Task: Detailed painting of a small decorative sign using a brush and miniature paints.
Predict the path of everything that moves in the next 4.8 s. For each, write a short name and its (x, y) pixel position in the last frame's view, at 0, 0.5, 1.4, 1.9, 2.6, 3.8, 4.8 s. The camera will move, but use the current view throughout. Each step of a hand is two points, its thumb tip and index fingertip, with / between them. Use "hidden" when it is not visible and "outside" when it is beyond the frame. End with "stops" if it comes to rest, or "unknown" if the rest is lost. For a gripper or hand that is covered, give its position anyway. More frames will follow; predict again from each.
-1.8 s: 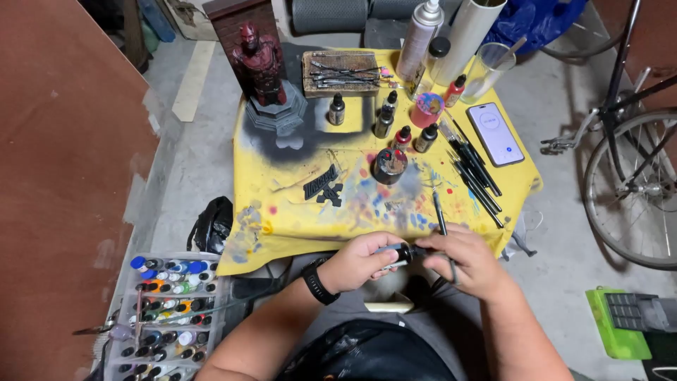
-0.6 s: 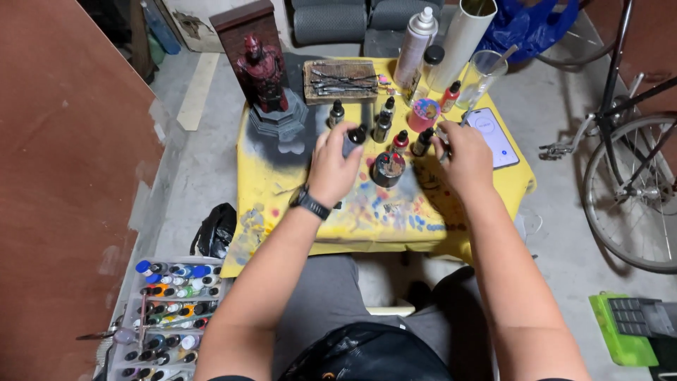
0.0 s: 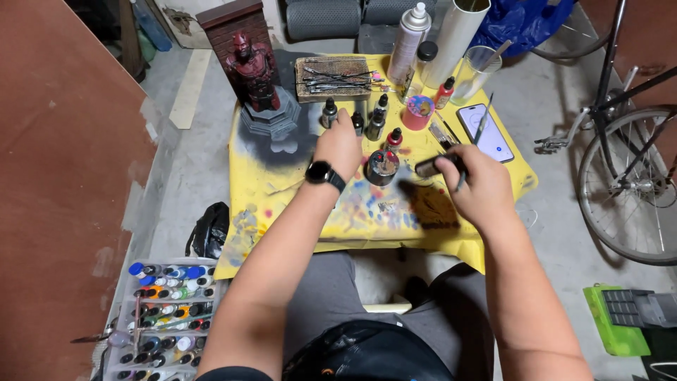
dark paint bottle with pale label: (432, 167) (382, 264) (379, 269) (379, 266) (313, 191) (311, 166) (314, 167)
small black bottle cap: hidden hidden (401, 255) (401, 254) (423, 196) stops
fine dark-handled paintbrush: (476, 138) (411, 226) (419, 231) (426, 224) (415, 227) (353, 199) (352, 199)
left hand: (360, 141)/(342, 116) (398, 271)/(388, 243) (400, 277)/(391, 255) (397, 271)/(395, 253) (319, 199)/(315, 178) (299, 171)/(311, 158) (308, 169)/(315, 158)
right hand: (440, 163)/(448, 154) (395, 249)/(392, 247) (401, 263)/(405, 256) (405, 261)/(409, 256) (420, 225)/(403, 214) (355, 201)/(349, 199) (355, 202)/(349, 199)

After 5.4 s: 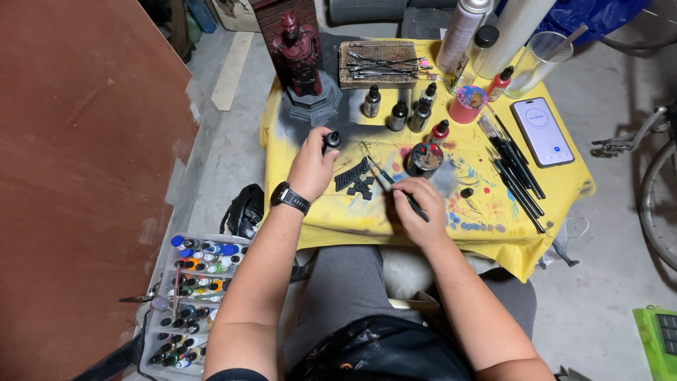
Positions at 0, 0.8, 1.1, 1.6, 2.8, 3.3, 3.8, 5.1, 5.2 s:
fine dark-handled paintbrush: (396, 187) (409, 186) (413, 187) (406, 187) (403, 185) (404, 185) (412, 188) stops
left hand: (337, 152)/(330, 134) (352, 185)/(348, 165) stops
right hand: (398, 190)/(393, 187) (410, 186)/(407, 179) (413, 187)/(413, 180) (398, 181)/(398, 177) (397, 179)/(394, 176) (399, 180)/(396, 176) (404, 181)/(400, 180) stops

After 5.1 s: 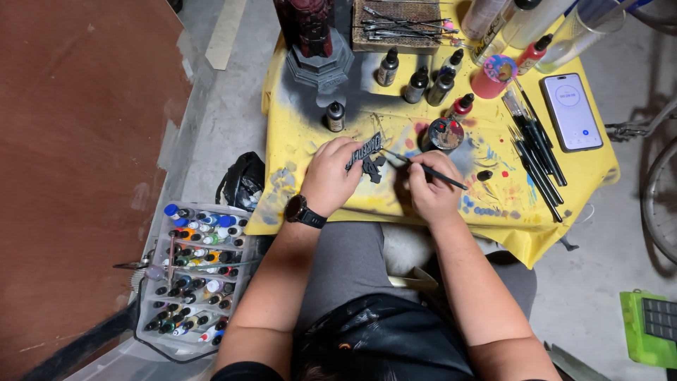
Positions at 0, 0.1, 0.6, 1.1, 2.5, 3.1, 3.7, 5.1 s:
fine dark-handled paintbrush: (423, 168) (427, 167) (425, 168) (420, 170) (454, 167) (429, 164) (420, 176) (430, 177)
left hand: (358, 161)/(361, 143) (358, 161)/(361, 143) (358, 161)/(361, 143) (358, 161)/(361, 143) (359, 169)/(361, 157) (358, 169)/(360, 158) (358, 168)/(360, 158) (357, 164)/(355, 148)
right hand: (415, 160)/(412, 160) (419, 160)/(415, 161) (417, 161)/(413, 160) (408, 162)/(405, 161) (443, 157)/(441, 162) (413, 158)/(416, 155) (401, 171)/(404, 163) (421, 170)/(421, 164)

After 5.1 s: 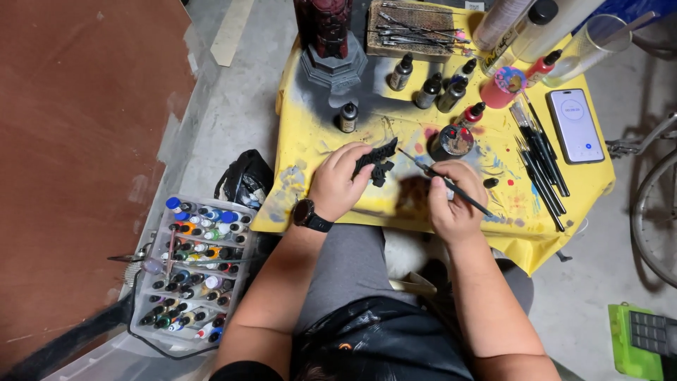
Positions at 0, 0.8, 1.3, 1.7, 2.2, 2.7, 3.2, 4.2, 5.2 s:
fine dark-handled paintbrush: (444, 181) (434, 172) (457, 187) (433, 179) (459, 176) (461, 178) (458, 172) (422, 137) (418, 128)
left hand: (370, 165)/(369, 149) (368, 163)/(366, 145) (362, 162)/(357, 138) (364, 164)/(359, 141) (365, 165)/(368, 145) (363, 159)/(363, 149) (351, 140)/(333, 110) (359, 166)/(363, 149) (359, 167)/(361, 146)
right hand: (436, 173)/(435, 168) (426, 165)/(425, 163) (451, 177)/(448, 178) (422, 169)/(420, 171) (454, 168)/(444, 168) (450, 175)/(451, 170) (450, 164)/(445, 169) (408, 138)/(411, 144) (401, 133)/(404, 139)

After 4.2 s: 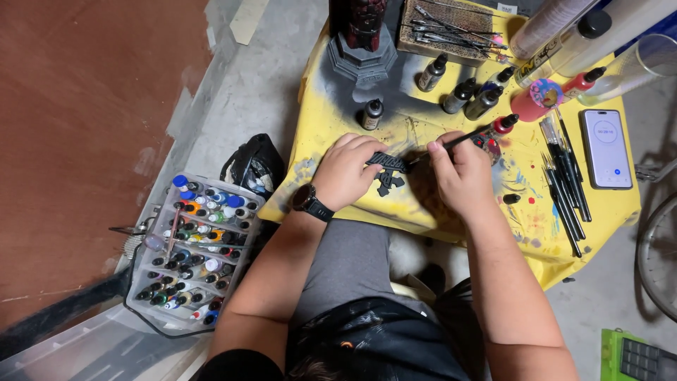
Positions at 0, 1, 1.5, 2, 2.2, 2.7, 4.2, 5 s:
fine dark-handled paintbrush: (450, 144) (446, 134) (447, 137) (450, 149) (435, 153) (439, 148) (449, 193) (469, 198)
small black lettered sign: (387, 162) (385, 161) (386, 161) (386, 161) (385, 160) (385, 160) (399, 164) (405, 163)
right hand: (435, 143)/(436, 150) (428, 138)/(430, 144) (428, 141)/(430, 147) (434, 145)/(432, 152) (416, 151)/(416, 156) (421, 146)/(421, 152) (438, 184)/(437, 182) (461, 187)/(459, 187)

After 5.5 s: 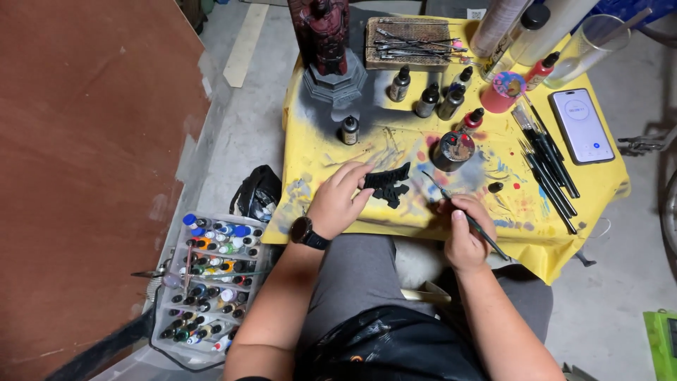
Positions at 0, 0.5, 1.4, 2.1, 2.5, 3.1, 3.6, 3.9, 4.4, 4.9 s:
dark paint bottle with pale label: (349, 131) (349, 131) (350, 129) (367, 147) (373, 148) (380, 150) (381, 150) (380, 150) (376, 148) (338, 139)
fine dark-handled paintbrush: (462, 214) (458, 217) (457, 195) (441, 178) (438, 178) (438, 179) (438, 179) (438, 179) (438, 179) (439, 184)
small black lettered sign: (386, 177) (385, 180) (379, 165) stops
left hand: (370, 189)/(373, 166) (367, 192)/(366, 168) (359, 145)/(341, 119) (358, 154)/(367, 135) (365, 142)/(378, 134) (377, 139)/(385, 135) (379, 137)/(385, 134) (380, 138)/(385, 135) (372, 139)/(381, 133) (351, 148)/(342, 129)
right hand: (457, 205)/(453, 199) (448, 209)/(450, 202) (452, 191)/(454, 186) (436, 178)/(434, 169) (430, 178)/(428, 170) (429, 177)/(428, 169) (428, 177)/(426, 170) (428, 177)/(426, 170) (429, 177)/(427, 169) (434, 181)/(432, 174)

